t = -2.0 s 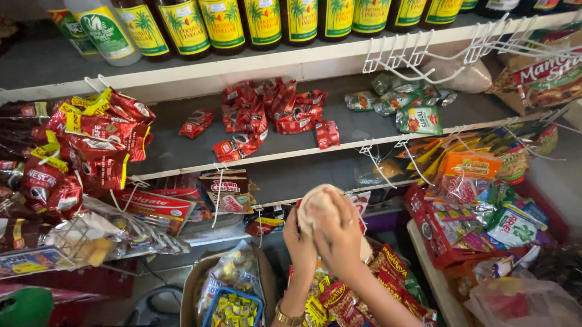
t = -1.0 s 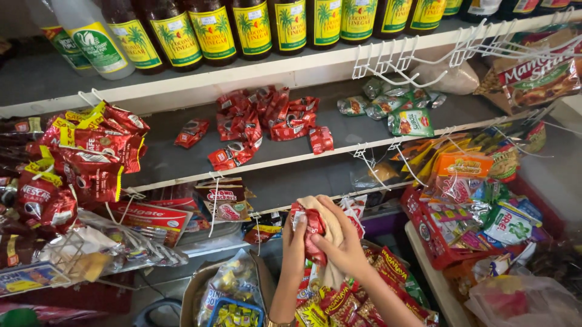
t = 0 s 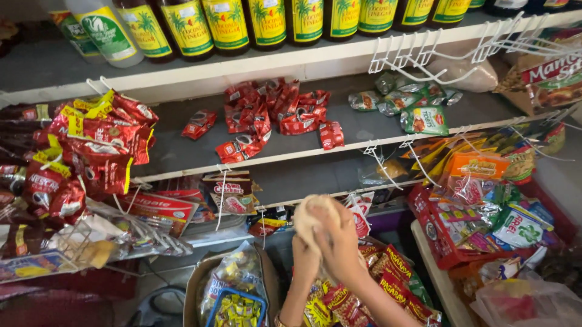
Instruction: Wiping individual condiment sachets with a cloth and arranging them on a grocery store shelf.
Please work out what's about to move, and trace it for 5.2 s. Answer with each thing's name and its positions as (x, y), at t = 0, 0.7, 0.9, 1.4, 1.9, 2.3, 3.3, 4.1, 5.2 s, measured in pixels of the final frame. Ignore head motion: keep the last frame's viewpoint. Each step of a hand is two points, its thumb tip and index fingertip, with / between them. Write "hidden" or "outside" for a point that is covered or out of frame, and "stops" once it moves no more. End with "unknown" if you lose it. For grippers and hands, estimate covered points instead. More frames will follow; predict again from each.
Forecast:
beige cloth: (314, 216) (347, 218) (361, 214) (341, 224) (339, 224) (359, 210) (327, 240) (345, 220) (321, 212)
red condiment sachet: (318, 229) (318, 229) (316, 227) (310, 230) (300, 229) (311, 235) (305, 242) (324, 217) hidden
left hand: (323, 229)/(322, 221) (300, 221)/(310, 219) (292, 218)/(301, 213) (286, 223)/(300, 214) (279, 232)/(293, 218) (281, 222)/(294, 213) (282, 220)/(296, 221) (317, 249)/(317, 210) (317, 236)/(322, 235)
right hand: (317, 228)/(312, 207) (347, 217)/(355, 198) (361, 218)/(378, 193) (337, 230)/(349, 203) (329, 231)/(343, 209) (379, 208)/(375, 191) (330, 257)/(334, 234) (324, 236)/(338, 198) (326, 234)/(316, 214)

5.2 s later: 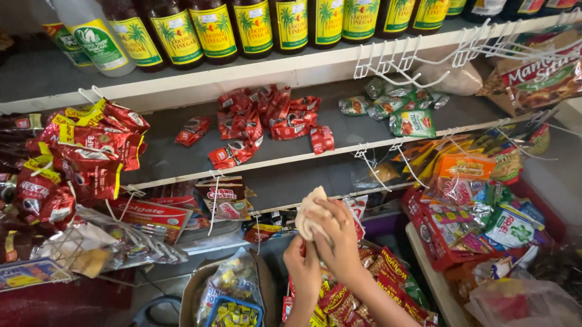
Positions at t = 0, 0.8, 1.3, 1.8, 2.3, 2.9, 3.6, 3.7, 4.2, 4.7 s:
beige cloth: (312, 213) (373, 267) (393, 262) (394, 255) (387, 239) (368, 257) (325, 182) (324, 178) (338, 201) (328, 213)
red condiment sachet: hidden (354, 228) (388, 215) (389, 212) (378, 195) (367, 175) stops
red condiment sachet: (322, 139) (322, 139) (322, 139) (322, 139) (322, 139) (322, 139) (322, 139) (316, 137) (318, 166) (306, 219)
left hand: (310, 237)/(316, 236) (357, 222)/(351, 213) (377, 209)/(373, 205) (381, 205)/(376, 200) (372, 194)/(367, 191) (367, 211)/(364, 216) (304, 150)/(304, 150) (311, 146)/(313, 146) (316, 186)/(320, 166) (315, 221)/(313, 210)
right hand: (317, 234)/(307, 214) (365, 231)/(367, 218) (405, 213)/(402, 218) (404, 209)/(399, 214) (392, 193)/(396, 190) (366, 215)/(370, 214) (322, 156)/(330, 136) (320, 156)/(325, 137) (342, 185)/(347, 168) (327, 234)/(347, 196)

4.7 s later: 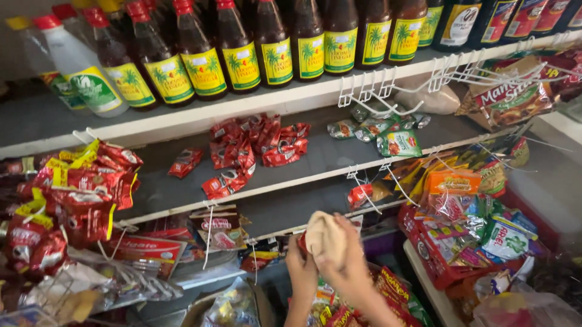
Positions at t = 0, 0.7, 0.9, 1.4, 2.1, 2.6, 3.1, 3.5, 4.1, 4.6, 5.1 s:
beige cloth: (325, 236) (335, 251) (331, 261) (331, 267) (335, 253) (336, 272) (317, 234) (318, 240) (331, 244) (316, 241) (311, 224)
red condiment sachet: (303, 242) (296, 265) (302, 246) (304, 257) (313, 267) (283, 249) (292, 252) (300, 254) (313, 258) (300, 246) (306, 246)
left hand: (312, 243)/(309, 232) (272, 252)/(282, 248) (290, 239)/(303, 246) (290, 247)/(303, 258) (304, 249)/(316, 257) (255, 236)/(270, 232) (307, 249)/(320, 245) (289, 253)/(306, 226) (311, 244)/(299, 238) (290, 237)/(301, 233) (305, 247)/(311, 249)
right hand: (325, 257)/(341, 217) (338, 242)/(331, 228) (327, 266)/(327, 253) (326, 274)/(328, 258) (327, 253)/(323, 244) (334, 279)/(329, 267) (324, 250)/(321, 226) (314, 269)/(324, 234) (319, 247)/(321, 235) (324, 256)/(323, 228) (317, 230)/(313, 214)

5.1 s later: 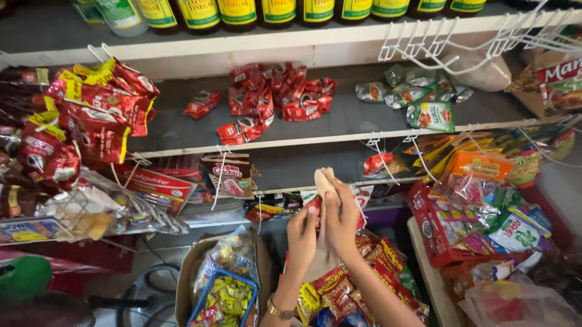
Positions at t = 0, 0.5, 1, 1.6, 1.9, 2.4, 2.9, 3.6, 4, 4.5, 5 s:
beige cloth: (324, 186) (322, 202) (313, 221) (348, 253) (365, 246) (417, 249) (422, 241) (428, 239) (412, 255) (358, 237) (272, 181)
red condiment sachet: (314, 209) (305, 201) (296, 197) (327, 197) (359, 204) (404, 208) (406, 201) (397, 175) (392, 171) (381, 167) (381, 167)
left hand: (313, 209)/(318, 212) (306, 204)/(318, 203) (285, 199)/(296, 207) (306, 212)/(313, 188) (348, 206)/(341, 190) (390, 189)/(387, 190) (388, 185)/(385, 187) (378, 186)/(371, 180) (383, 191)/(383, 176) (321, 172)/(326, 171) (233, 136)/(222, 135)
right hand: (329, 193)/(328, 177) (322, 207)/(323, 190) (310, 235)/(306, 213) (325, 217)/(330, 198) (367, 205)/(366, 204) (411, 197)/(411, 198) (411, 190)/(411, 188) (420, 192)/(425, 185) (391, 206)/(398, 180) (331, 199)/(331, 187) (250, 141)/(254, 131)

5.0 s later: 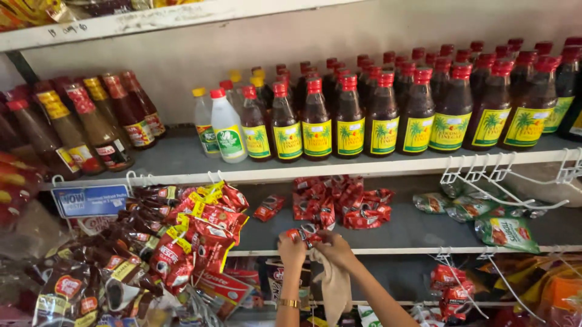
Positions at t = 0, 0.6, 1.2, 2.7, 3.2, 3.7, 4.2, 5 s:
beige cloth: (335, 286) (402, 279) outside outside outside outside outside outside
red condiment sachet: (304, 236) (356, 274) outside outside outside outside outside outside
left hand: (297, 236)/(288, 233) (336, 271)/(337, 258) outside/(397, 324) outside outside (378, 318)/outside (367, 309)/(365, 322) (352, 308)/(364, 322)
right hand: (315, 243)/(318, 233) (432, 249)/(426, 251) (449, 311)/(432, 300) outside outside outside outside outside

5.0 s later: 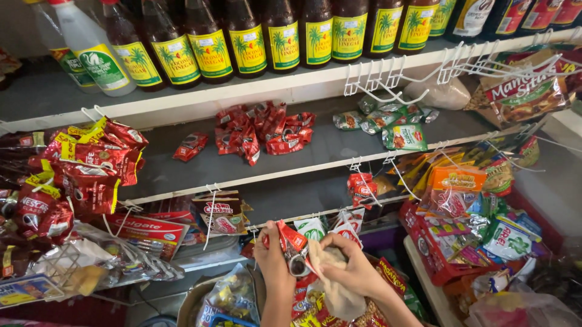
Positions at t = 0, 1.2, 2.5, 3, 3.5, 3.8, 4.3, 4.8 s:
beige cloth: (336, 283) (329, 254) (329, 249) (325, 258) (322, 233) (314, 260) (297, 267) (296, 271)
red condiment sachet: (294, 248) (298, 245) (312, 259) (304, 259) (318, 264) (290, 249) (279, 242) (278, 245)
left hand: (269, 224)/(281, 234) (282, 241)/(285, 233) (313, 245)/(311, 235) (293, 240)/(300, 245) (312, 244)/(315, 241) (283, 236)/(289, 234) (260, 240)/(272, 237) (260, 244)/(283, 244)
right hand: (323, 270)/(321, 252) (331, 230)/(327, 222) (329, 248)/(326, 218) (316, 260)/(315, 246) (326, 233)/(325, 232) (319, 261)/(319, 253) (305, 266)/(305, 257) (302, 275)/(302, 265)

